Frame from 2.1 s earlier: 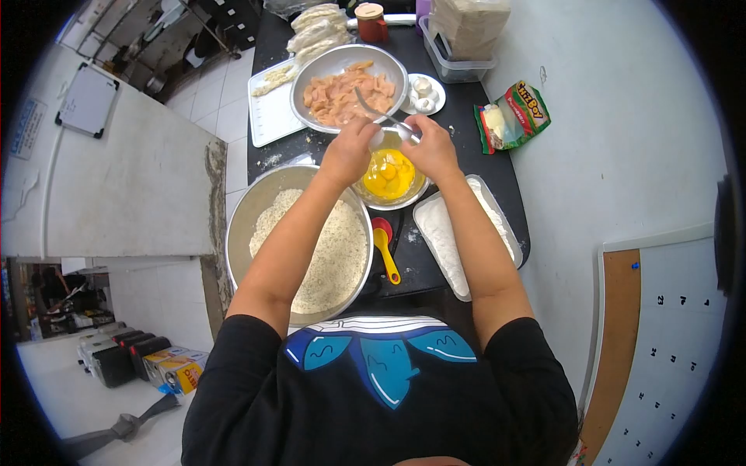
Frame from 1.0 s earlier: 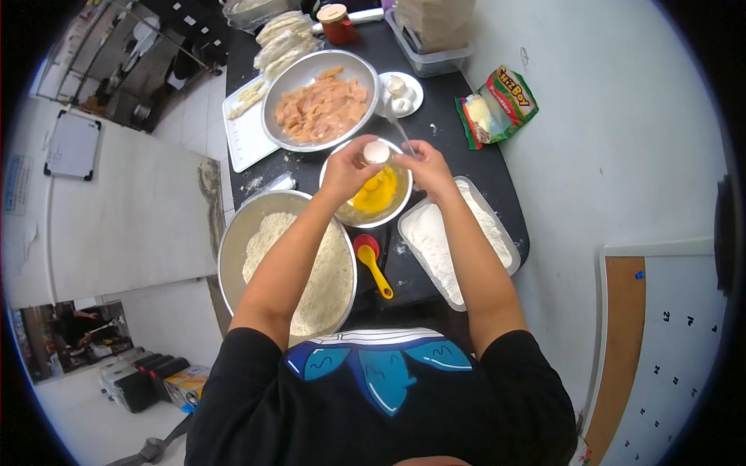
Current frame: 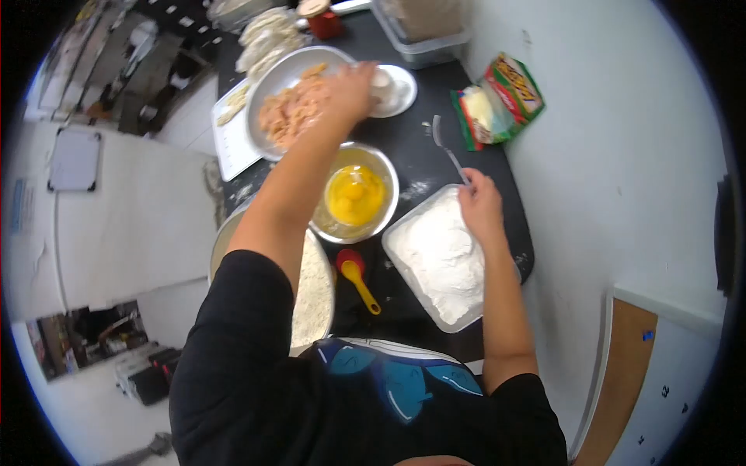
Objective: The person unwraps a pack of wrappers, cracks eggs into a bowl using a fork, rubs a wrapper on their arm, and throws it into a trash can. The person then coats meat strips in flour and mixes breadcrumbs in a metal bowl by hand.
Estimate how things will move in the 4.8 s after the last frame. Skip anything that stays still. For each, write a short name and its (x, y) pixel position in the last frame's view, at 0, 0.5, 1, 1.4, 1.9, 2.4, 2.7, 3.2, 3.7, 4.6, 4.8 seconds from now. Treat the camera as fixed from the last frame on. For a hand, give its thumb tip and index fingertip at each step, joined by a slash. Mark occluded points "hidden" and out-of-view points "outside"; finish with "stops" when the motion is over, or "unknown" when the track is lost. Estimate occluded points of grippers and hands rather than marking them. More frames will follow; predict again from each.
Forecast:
white eggshell: (380, 82) (354, 91) hidden hidden hidden hidden hidden hidden hidden hidden hidden
metal fork: (450, 154) (447, 138) (421, 136) (429, 145) stops
left hand: (379, 101)/(378, 67) (375, 166)/(378, 158) (207, 241)/(211, 229) (168, 315)/(166, 306) (138, 260)/(136, 251) (131, 190)/(131, 180) (139, 138)/(142, 129) (156, 103)/(159, 94) (163, 96)/(167, 87) (166, 98)/(170, 90) (163, 102)/(167, 94)
right hand: (465, 189)/(465, 171) (446, 149)/(438, 137) (385, 167)/(384, 148) (275, 295)/(271, 281) (210, 229)/(207, 214) (188, 99)/(194, 82) (205, 26)/(223, 12) outside outside outside unknown

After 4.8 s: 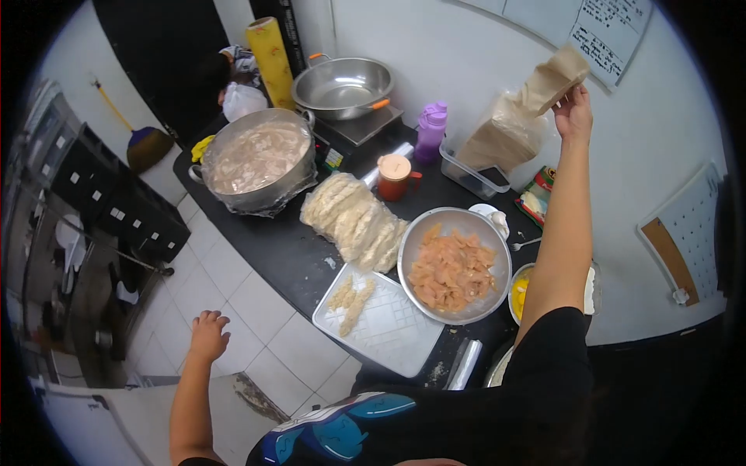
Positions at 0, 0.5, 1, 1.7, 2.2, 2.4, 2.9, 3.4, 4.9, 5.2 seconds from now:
beige paper-like wrapper sheet: (552, 80) (213, 294) outside outside outside hidden outside hidden hidden hidden
left hand: (228, 337)/(227, 323) (232, 398)/(231, 391) (269, 452)/(266, 448) (309, 461)/(305, 456) (349, 464)/(346, 459) outside/(353, 465) outside outside outside outside
right hand: (574, 84)/(572, 83) (219, 295)/(199, 267) outside outside unknown

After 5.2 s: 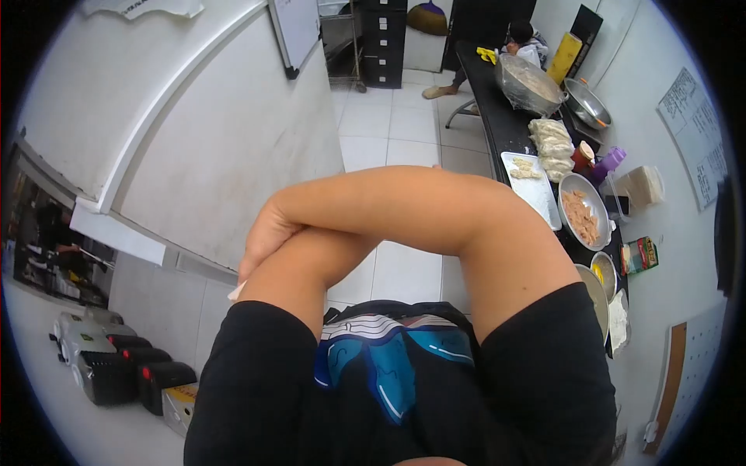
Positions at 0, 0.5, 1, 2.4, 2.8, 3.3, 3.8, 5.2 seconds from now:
beige paper-like wrapper sheet: (237, 291) (248, 254) (243, 237) (316, 139) (369, 109) (319, 194) (353, 194) (421, 128)
left hand: (371, 146)/(370, 142) (372, 145)/(371, 138) (368, 115)/(369, 110) (398, 83)/(386, 76) (391, 97)/(390, 96) (289, 71)/(300, 68) (291, 49)/(305, 44) (416, 126)/(388, 88)
right hand: (240, 273)/(250, 277) (239, 245)/(261, 247) (280, 244)/(238, 251) (346, 159)/(313, 146) (396, 132)/(369, 117) (345, 218)/(317, 213) (360, 185)/(345, 170) (424, 132)/(426, 114)

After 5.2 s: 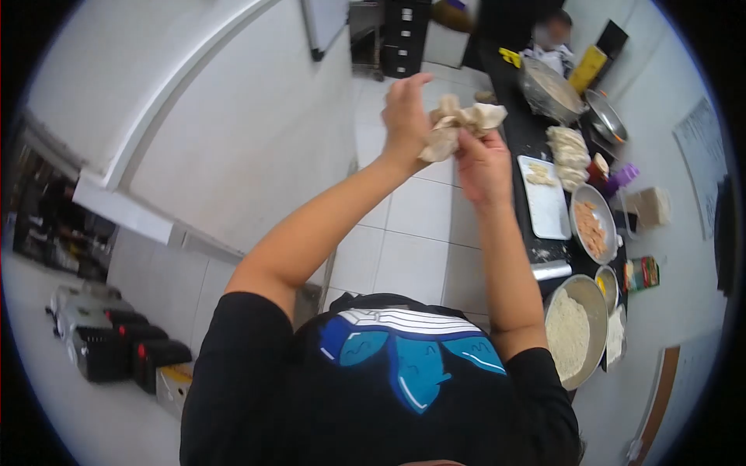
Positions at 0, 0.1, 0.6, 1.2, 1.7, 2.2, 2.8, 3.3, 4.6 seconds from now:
beige paper-like wrapper sheet: (459, 126) (459, 121) (383, 159) (468, 125) (452, 154) (430, 204) (382, 210) (391, 197) (396, 160)
left hand: (452, 123)/(429, 81) (445, 115)/(434, 77) (433, 131)/(426, 118) (442, 108)/(423, 108) (443, 159)/(415, 105) (402, 218)/(417, 163) (380, 211)/(362, 151) (387, 210)/(367, 153) (385, 169)/(389, 167)
right hand: (462, 131)/(465, 113) (459, 124)/(464, 111) (397, 176)/(384, 160) (465, 132)/(462, 116) (446, 167)/(442, 148) (430, 210)/(424, 203) (386, 214)/(384, 217) (403, 201)/(391, 199) (399, 166)/(399, 160)

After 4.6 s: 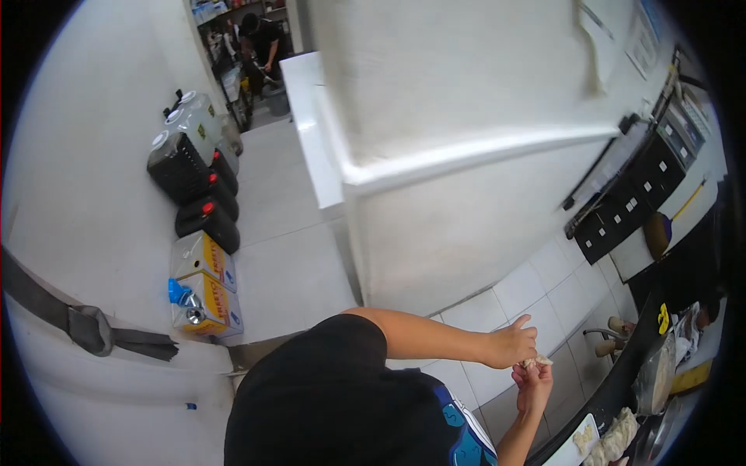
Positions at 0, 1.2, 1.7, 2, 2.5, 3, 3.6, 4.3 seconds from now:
beige paper-like wrapper sheet: (536, 365) (650, 281) (631, 220) (583, 165) (500, 91) hidden hidden hidden
left hand: (522, 357)/(525, 358) (640, 290)/(641, 290) (627, 224)/(626, 223) (584, 165)/(582, 166) (528, 146)/(524, 148) (588, 283)/(583, 291) (598, 361)/(593, 367) outside
right hand: (530, 362)/(534, 356) (642, 291)/(643, 293) (628, 228)/(629, 230) (609, 235)/(610, 236) (607, 205)/(607, 206) (579, 192)/(580, 193) (562, 266)/(560, 265) (435, 360)/(433, 357)

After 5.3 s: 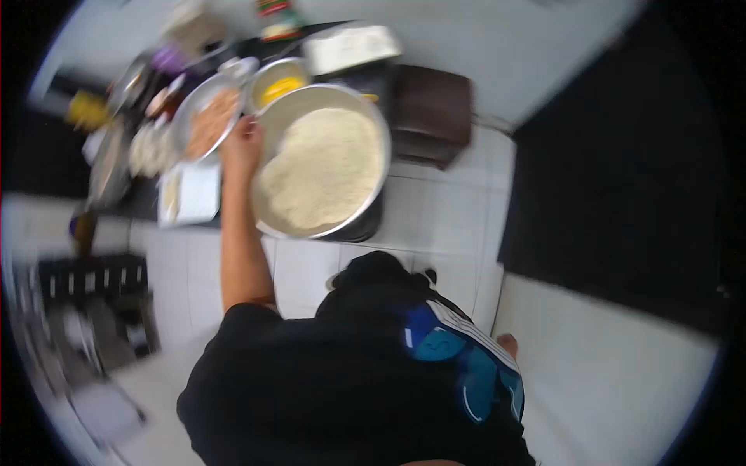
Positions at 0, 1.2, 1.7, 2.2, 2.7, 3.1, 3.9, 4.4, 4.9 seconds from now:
handful of raw meat strips: hidden hidden hidden (215, 109) (215, 109) (215, 112) (208, 105) (205, 102) (230, 61)
left hand: (258, 126)/(255, 118) (318, 240)/(309, 251) (333, 238)/(325, 247) (326, 232)/(315, 242) (335, 236)/(324, 248) (333, 236)/(328, 253) (328, 233)/(322, 248) (324, 231)/(316, 246) (334, 248)/(332, 256)
right hand: (500, 337)/(498, 340) (289, 49)/(282, 48) (227, 104)/(216, 102) (235, 117)/(223, 121) (224, 120)/(220, 124) (231, 117)/(219, 123) (203, 114)/(199, 118) (190, 112)/(189, 120) (209, 64)/(210, 70)

